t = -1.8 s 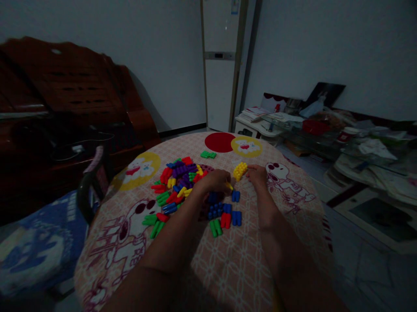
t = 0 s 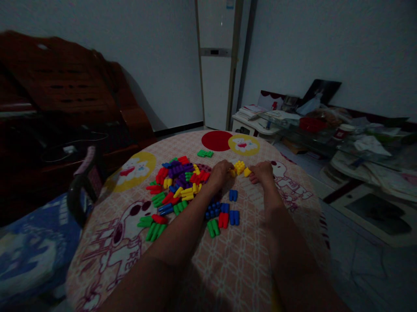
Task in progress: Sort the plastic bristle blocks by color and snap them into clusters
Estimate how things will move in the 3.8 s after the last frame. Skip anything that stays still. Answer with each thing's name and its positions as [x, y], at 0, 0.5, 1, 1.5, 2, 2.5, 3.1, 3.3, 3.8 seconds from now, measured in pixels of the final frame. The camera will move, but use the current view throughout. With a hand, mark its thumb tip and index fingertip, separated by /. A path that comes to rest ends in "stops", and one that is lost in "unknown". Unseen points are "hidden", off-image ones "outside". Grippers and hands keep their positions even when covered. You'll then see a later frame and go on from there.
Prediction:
yellow bristle block: [186, 193] [186, 193] [186, 193] [186, 195] [185, 197] [228, 166] [232, 159] [234, 160] [236, 162]
left hand: [228, 173]/[234, 170] [229, 176]/[230, 167] [233, 176]/[233, 169] [215, 171]/[217, 170] [185, 192]/[190, 191] [223, 164]/[223, 163] [231, 162]/[226, 159] [233, 164]/[231, 160] [239, 168]/[241, 165]

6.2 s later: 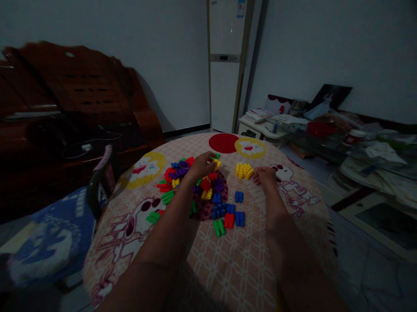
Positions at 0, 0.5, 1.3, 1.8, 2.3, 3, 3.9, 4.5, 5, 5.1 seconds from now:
yellow bristle block: [217, 164] [241, 176] [243, 180] [242, 178] [241, 177] [241, 177] hidden hidden hidden hidden
yellow bristle block: hidden [205, 178] [205, 178] [205, 178] [215, 172] [229, 164] [235, 166] stops
left hand: [214, 164]/[217, 158] [236, 178]/[242, 172] [237, 181]/[237, 178] [239, 179]/[238, 177] [206, 179]/[205, 177] [224, 168]/[227, 165] [232, 171]/[231, 167] [229, 170]/[230, 166] [176, 184]/[180, 183] [175, 184]/[180, 183]

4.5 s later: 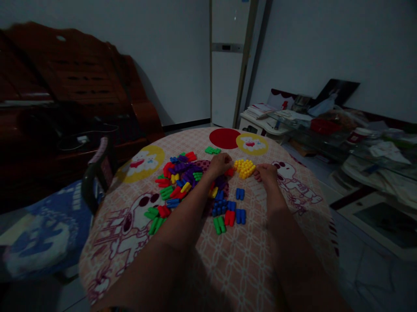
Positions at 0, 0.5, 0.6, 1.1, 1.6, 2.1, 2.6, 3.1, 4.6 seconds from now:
yellow bristle block: [175, 178] hidden hidden hidden hidden [236, 166] hidden hidden hidden
yellow bristle block: [214, 192] [214, 192] [214, 192] [214, 192] [214, 192] [214, 192] [216, 188] [210, 181] [239, 172]
left hand: [230, 166]/[231, 162] [175, 179]/[179, 179] [174, 179]/[179, 179] [204, 168]/[204, 166] [237, 169]/[235, 169] [230, 167]/[231, 166] [212, 196]/[214, 192] [212, 178]/[213, 179] [232, 173]/[238, 170]

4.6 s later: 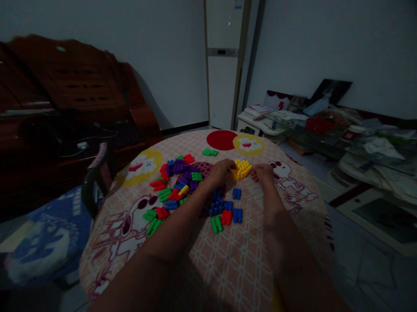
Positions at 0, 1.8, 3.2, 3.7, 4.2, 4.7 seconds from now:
yellow bristle block: [184, 190] [195, 167] [231, 167] [231, 167] [230, 168] hidden
red bristle block: [225, 172] [225, 172] [225, 172] [225, 172] [225, 172] [217, 185]
left hand: [229, 173]/[235, 171] [193, 165]/[198, 163] [229, 163]/[230, 164] [224, 168]/[229, 167] [194, 153]/[195, 149] [169, 153]/[170, 148]
right hand: [253, 168]/[252, 169] [252, 168]/[252, 169] [253, 167]/[252, 169] [252, 169]/[249, 168] [250, 162]/[247, 160] [220, 187]/[215, 184]

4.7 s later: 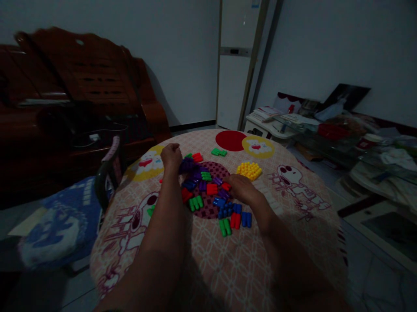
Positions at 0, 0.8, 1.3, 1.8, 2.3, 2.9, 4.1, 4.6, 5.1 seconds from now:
red bristle block: [226, 186] [276, 167] [274, 168] stops
red bristle block: [197, 158] [214, 153] [242, 161] [244, 160] [279, 167] hidden hidden [276, 170] [276, 170]
red bristle block: [212, 189] [212, 189] [212, 189] [212, 189] [212, 189] [212, 189] [252, 161] [280, 171] [279, 170]
left hand: [179, 151]/[181, 145] [214, 154]/[215, 150] [241, 162]/[241, 156] [243, 158]/[239, 157] [208, 165]/[210, 164] [212, 171]/[215, 170] [211, 158]/[212, 157] [211, 159]/[213, 157] [206, 160]/[206, 159]
right hand: [229, 188]/[224, 185] [278, 170]/[276, 167] [254, 161]/[252, 155] [246, 162]/[243, 165] [280, 167]/[278, 171] [261, 163]/[258, 163] [255, 161]/[253, 157] [285, 169]/[283, 166] [285, 167]/[281, 164]

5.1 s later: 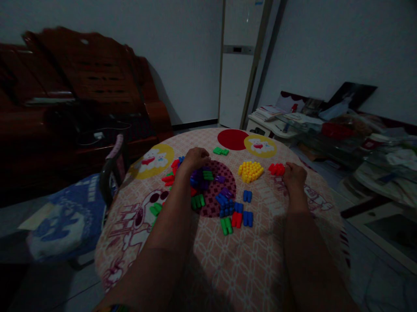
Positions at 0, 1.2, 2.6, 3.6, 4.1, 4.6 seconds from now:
red bristle block: hidden [196, 177] [278, 168] stops
left hand: [208, 159]/[208, 157] [200, 172]/[199, 171] [235, 165]/[234, 162] [234, 166]/[234, 164] [206, 164]/[206, 161] [185, 182]/[189, 177]
right hand: [287, 166]/[283, 163] [266, 157]/[262, 153] [279, 171]/[276, 170] [271, 180]/[269, 182] [271, 179]/[269, 179] [271, 174]/[271, 178]

